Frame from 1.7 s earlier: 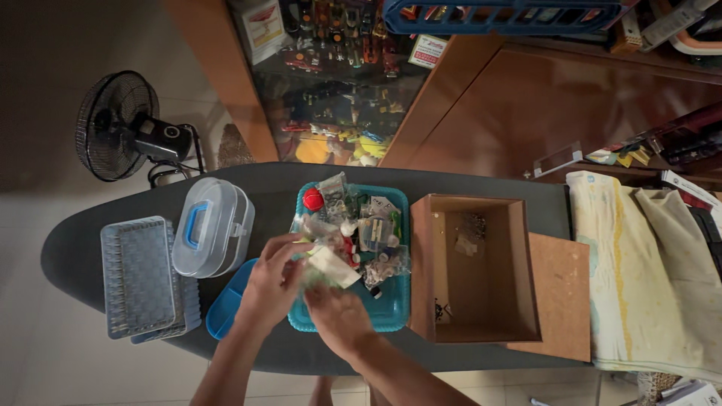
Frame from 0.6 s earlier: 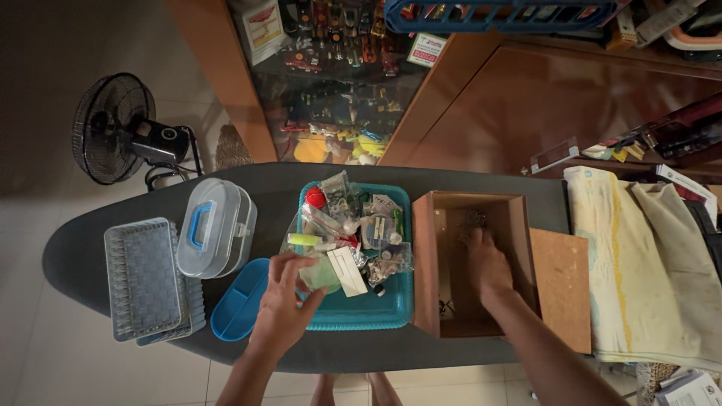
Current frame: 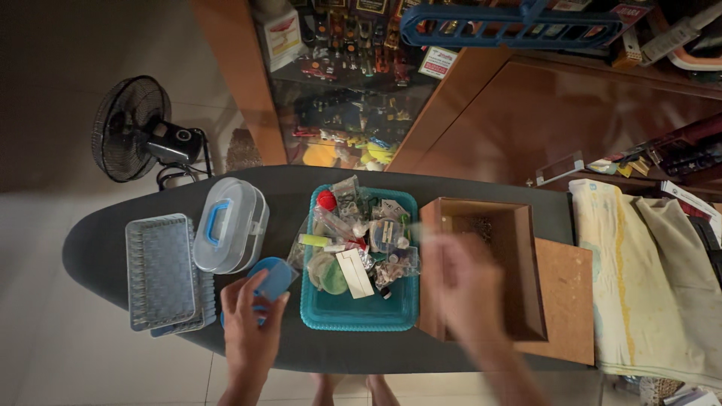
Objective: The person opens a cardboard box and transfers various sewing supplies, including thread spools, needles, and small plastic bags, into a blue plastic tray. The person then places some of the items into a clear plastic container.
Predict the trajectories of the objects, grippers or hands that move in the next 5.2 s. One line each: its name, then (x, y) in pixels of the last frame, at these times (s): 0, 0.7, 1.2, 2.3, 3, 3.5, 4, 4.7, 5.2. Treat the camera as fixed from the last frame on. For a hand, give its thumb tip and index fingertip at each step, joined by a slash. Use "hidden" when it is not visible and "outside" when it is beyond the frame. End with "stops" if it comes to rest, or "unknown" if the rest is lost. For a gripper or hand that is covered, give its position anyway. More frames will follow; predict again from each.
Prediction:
small clear bag with yellowish piece: (424, 235) (264, 277) stops
bunch of dark metal clips: (452, 309) (452, 309) (452, 309) hidden hidden hidden (480, 283) (344, 295) (338, 299)
left hand: (284, 296)/(262, 271) (269, 302)/(245, 278) (371, 282)/(363, 260) (458, 291)/(441, 260) (456, 291)/(439, 265) (433, 267)/(429, 257) (367, 255)/(373, 248) (312, 270)/(316, 279) (315, 257)/(321, 261)
right hand: (434, 265)/(431, 255) (301, 287)/(302, 277) (482, 295)/(484, 282) (457, 308)/(432, 288) (454, 308)/(423, 277) (454, 315)/(427, 278) (476, 298)/(477, 292) (338, 313)/(341, 302) (333, 307)/(331, 295)

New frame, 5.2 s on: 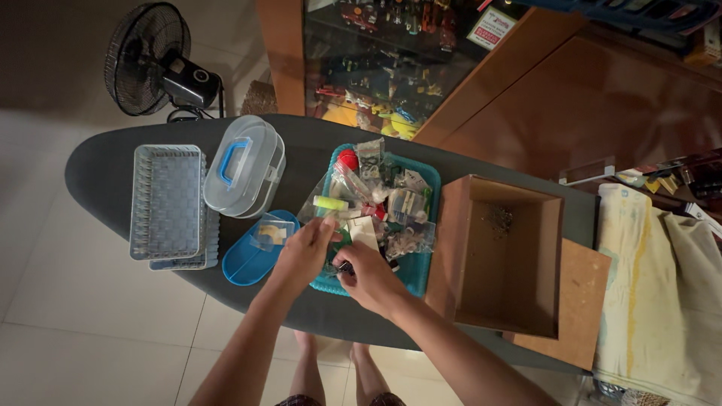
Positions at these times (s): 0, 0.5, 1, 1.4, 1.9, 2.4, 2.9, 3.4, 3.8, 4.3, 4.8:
left hand: (329, 220)/(333, 226) (327, 224)/(332, 230) (331, 230)/(334, 238) (359, 230)/(358, 232) (352, 233)/(355, 231) (357, 233)/(361, 230) (370, 237)/(371, 233) (359, 233)/(363, 231) (334, 234)/(339, 230) (332, 249)/(332, 243) (371, 236)/(371, 232)
right hand: (340, 274)/(339, 262) (370, 274)/(353, 255) (491, 276)/(486, 269) (458, 270)/(453, 263) (456, 269)/(448, 263) (462, 271)/(447, 264) (447, 277)/(437, 262) (451, 290)/(435, 269) (460, 252)/(463, 248) (347, 272)/(351, 264) (453, 249)/(448, 245)

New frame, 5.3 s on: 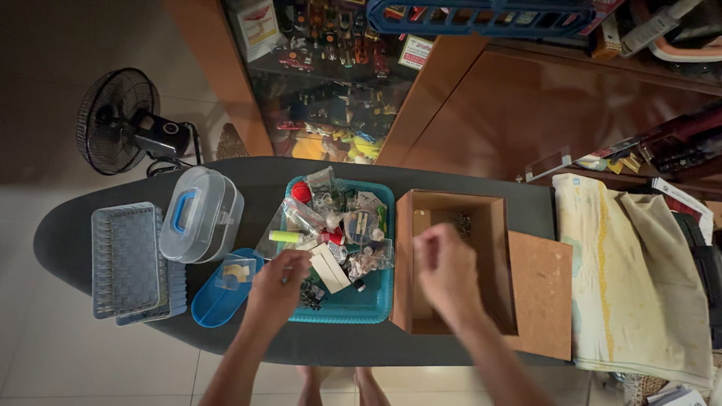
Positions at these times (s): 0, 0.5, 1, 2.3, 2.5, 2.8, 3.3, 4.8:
bunch of silver pins: (461, 224) (461, 224) (467, 219) (454, 239) (453, 242) (451, 250) (469, 253) (350, 291)
left hand: (304, 261)/(307, 256) (294, 268)/(299, 260) (407, 262)/(398, 234) (414, 244)/(403, 223) (374, 241)/(370, 230) (350, 247)/(349, 237) (363, 247)/(368, 244) (339, 278)/(348, 287)
right hand: (419, 250)/(422, 246) (319, 281)/(324, 275) (479, 247)/(472, 213) (451, 251)/(460, 233) (449, 246)/(457, 231) (446, 254)/(452, 245) (464, 257)/(464, 250) (362, 309)/(346, 295)

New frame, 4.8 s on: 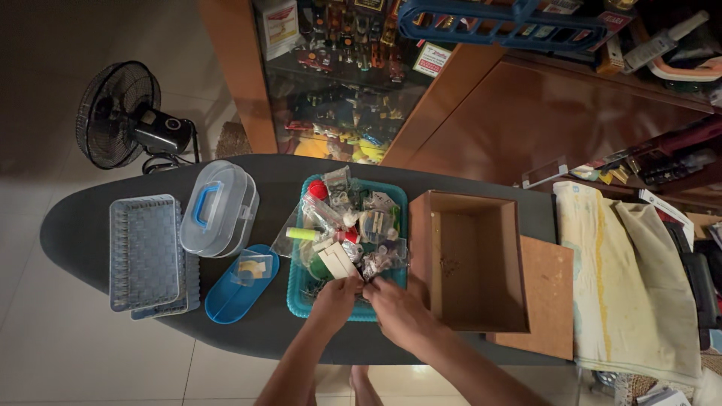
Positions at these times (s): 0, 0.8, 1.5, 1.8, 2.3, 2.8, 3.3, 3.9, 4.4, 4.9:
bunch of silver pins: (363, 289) (379, 296) stops
left hand: (353, 276)/(360, 286) (372, 260)/(379, 260) (355, 259)/(362, 259) (354, 256)/(362, 258) (355, 265)/(363, 268) (360, 268)/(366, 274) (374, 254)/(383, 254) (361, 247)/(365, 247) (385, 270)/(399, 259) (369, 260)/(391, 248)
right hand: (381, 307)/(365, 292) (448, 277)/(465, 255) (442, 268)/(447, 266) (454, 269)/(457, 265) (404, 300)/(405, 291) (392, 293)/(388, 289) (435, 233)/(434, 215) (421, 233)/(416, 212) (420, 235)/(415, 219) (422, 230)/(414, 209)

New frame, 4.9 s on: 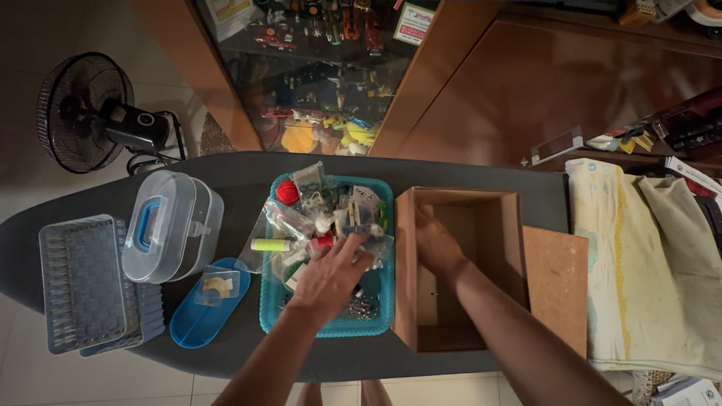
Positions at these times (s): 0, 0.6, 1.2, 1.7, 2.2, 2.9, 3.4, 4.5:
brown cardboard box: (461, 268) (461, 268) (461, 268) (461, 268) (462, 267) (496, 304) (489, 290) (444, 311)
left hand: (344, 272)/(369, 257) (341, 271)/(363, 256) (343, 268)/(363, 254) (351, 266)/(364, 252) (368, 286)/(375, 271) (389, 257)/(393, 254) (377, 261)/(385, 255) (308, 247)/(345, 249)
right hand: (407, 232)/(397, 209) (452, 223)/(447, 214) (373, 283)/(371, 278) (375, 287)/(362, 279) (505, 283)/(524, 289) (575, 292)/(576, 257) (551, 379)/(671, 264) (564, 368)/(560, 334)

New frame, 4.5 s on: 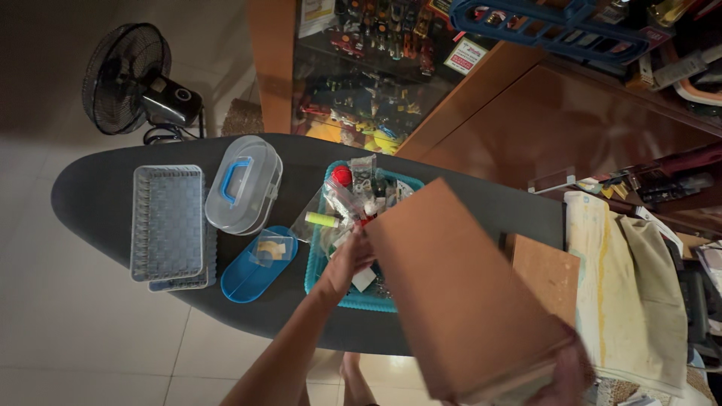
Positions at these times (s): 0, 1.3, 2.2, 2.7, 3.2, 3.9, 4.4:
brown cardboard box: (468, 295) (518, 287) (537, 269) (518, 263) (490, 257) (485, 266) (482, 270)
left hand: (353, 227)/(376, 237) (365, 234)/(388, 253) (348, 226)/(386, 250) (369, 223)/(395, 243) (396, 234)/(400, 240) (401, 232)/(403, 231) (388, 232)/(392, 232)
right hand: (569, 344)/(565, 320) (614, 335)/(655, 311) (597, 331)/(647, 301) (558, 324)/(550, 302) (484, 336)/(483, 338) (492, 337)/(482, 332) (468, 244)/(459, 239)

